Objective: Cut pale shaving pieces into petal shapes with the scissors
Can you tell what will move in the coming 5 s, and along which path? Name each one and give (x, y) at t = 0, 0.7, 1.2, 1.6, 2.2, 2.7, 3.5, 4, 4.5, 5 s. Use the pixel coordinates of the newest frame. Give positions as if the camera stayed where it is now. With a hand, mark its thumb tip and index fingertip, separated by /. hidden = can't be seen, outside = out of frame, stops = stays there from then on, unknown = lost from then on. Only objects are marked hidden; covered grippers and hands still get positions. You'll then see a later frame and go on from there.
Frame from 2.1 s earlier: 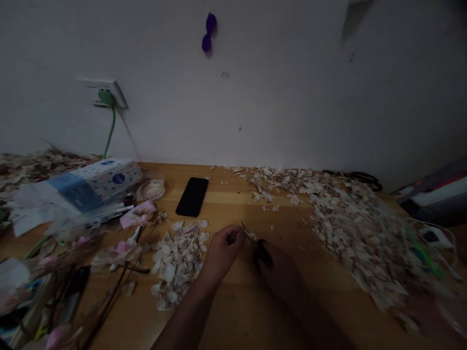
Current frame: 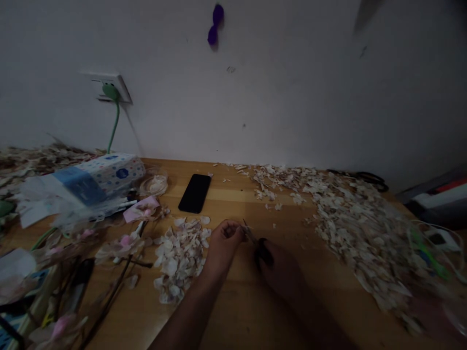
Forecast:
black-handled scissors: (258, 245) (258, 244) (258, 244) (260, 242) (260, 244) (259, 244) (259, 244) (277, 236) (270, 238) (256, 246)
left hand: (246, 228)/(243, 229) (247, 229)/(245, 228) (248, 230)/(247, 230) (249, 229)/(250, 228) (249, 228)/(249, 231) (246, 230)/(250, 237) (244, 230)/(248, 239) (248, 230)/(251, 233) (241, 223)/(246, 225) (244, 226)/(248, 222)
right hand: (261, 255)/(257, 248) (261, 255)/(257, 252) (261, 254)/(257, 249) (262, 255)/(257, 248) (261, 254)/(257, 250) (262, 255)/(257, 252) (262, 255)/(257, 251) (270, 242)/(265, 240) (263, 245)/(261, 243) (258, 254)/(256, 252)

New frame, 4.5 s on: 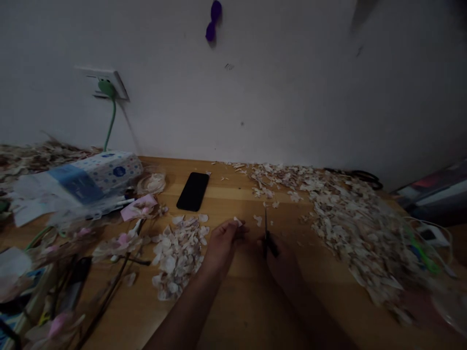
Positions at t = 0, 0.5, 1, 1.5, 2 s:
black-handled scissors: (267, 235) (254, 243) (256, 242) (259, 241) (271, 238)
pale shaving piece: (238, 223) (243, 223) (244, 222) (242, 223) (249, 230)
left hand: (239, 221)/(244, 223) (242, 223)/(246, 220) (243, 225)/(248, 231) (244, 225)/(248, 226) (250, 231)/(254, 228)
right hand: (261, 242)/(258, 240) (256, 251)/(253, 249) (256, 251)/(255, 252) (260, 246)/(257, 250) (259, 243)/(256, 235)

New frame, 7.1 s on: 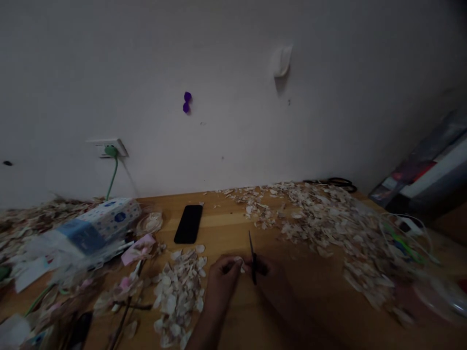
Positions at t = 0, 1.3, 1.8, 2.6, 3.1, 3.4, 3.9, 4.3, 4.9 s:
black-handled scissors: (254, 259) (243, 272) (243, 272) (244, 270) (245, 271) (245, 270) (246, 271) stops
pale shaving piece: (241, 264) (228, 256) (226, 254) (224, 252) (226, 253) (227, 253) (228, 254) (229, 255) (231, 257)
left hand: (242, 260)/(246, 265) (230, 254)/(228, 254) unknown
right hand: (243, 265)/(243, 264) (241, 283)/(243, 284) (243, 284)/(243, 285) (244, 282)/(243, 282) (245, 283)/(245, 283) (247, 283)/(245, 283) (246, 282)/(246, 283) (249, 282)/(249, 283) (254, 283)/(251, 282)

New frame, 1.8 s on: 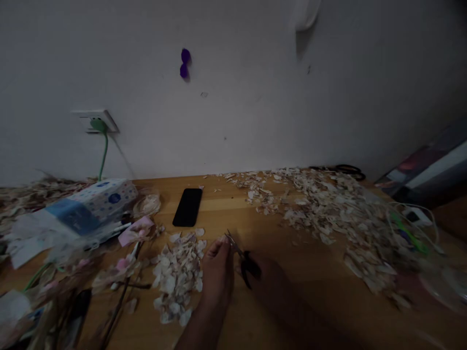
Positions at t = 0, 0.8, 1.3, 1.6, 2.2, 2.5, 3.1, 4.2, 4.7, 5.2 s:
black-handled scissors: (242, 257) (243, 255) (245, 256) (245, 255) (246, 255) (247, 254) (249, 255) (251, 256) stops
pale shaving piece: (226, 239) (224, 237) (226, 238) (227, 238) (228, 238) (229, 240) (231, 242) (234, 246) stops
right hand: (242, 267)/(242, 269) (244, 266)/(242, 266) (244, 267)/(244, 267) (246, 267)/(244, 267) (246, 266)/(246, 266) (248, 266)/(248, 267) (253, 267)/(250, 266) (255, 266)/(252, 266) stops

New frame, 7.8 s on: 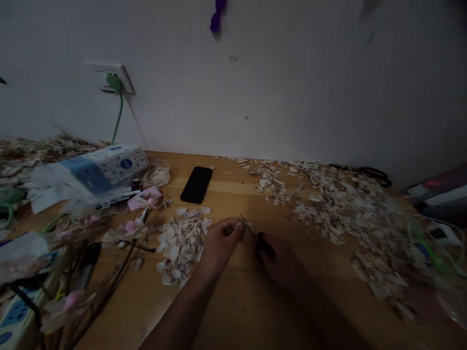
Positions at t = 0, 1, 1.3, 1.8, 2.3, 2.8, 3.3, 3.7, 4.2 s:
black-handled scissors: (258, 239) (259, 240) (258, 242) (259, 245) (276, 231) (271, 236) (268, 234) (273, 232) (261, 236)
pale shaving piece: (240, 226) (239, 226) (238, 227) (238, 232) (242, 227) (257, 231) (259, 236) (258, 232) hidden
left hand: (245, 224)/(245, 229) (243, 226)/(245, 231) (243, 230)/(243, 238) (239, 237)/(237, 247) (242, 223)/(245, 230) (254, 230)/(262, 237) (262, 240)/(259, 238) (260, 233)/(259, 236) unknown
right hand: (260, 250)/(255, 247) (260, 250)/(256, 248) (261, 253)/(256, 251) (262, 255)/(257, 254) (269, 236)/(265, 237) (260, 239)/(258, 234) (262, 239)/(262, 241) (262, 235)/(260, 237) (255, 248)/(255, 247)

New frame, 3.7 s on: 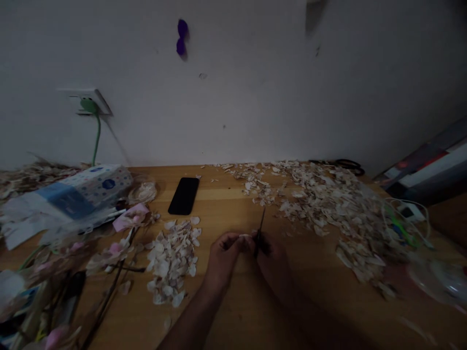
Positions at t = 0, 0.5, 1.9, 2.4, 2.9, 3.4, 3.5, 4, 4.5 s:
black-handled scissors: (259, 234) (248, 240) (248, 242) (247, 242) (241, 248) stops
pale shaving piece: (244, 236) hidden (226, 232) stops
right hand: (248, 239)/(248, 241) (244, 252)/(244, 251) (247, 250)/(244, 254) (242, 253)/(245, 251) (238, 259)/(242, 259) (241, 259)/(245, 260) (242, 259)/(246, 260) (244, 257)/(246, 258) (245, 256)/(245, 257)

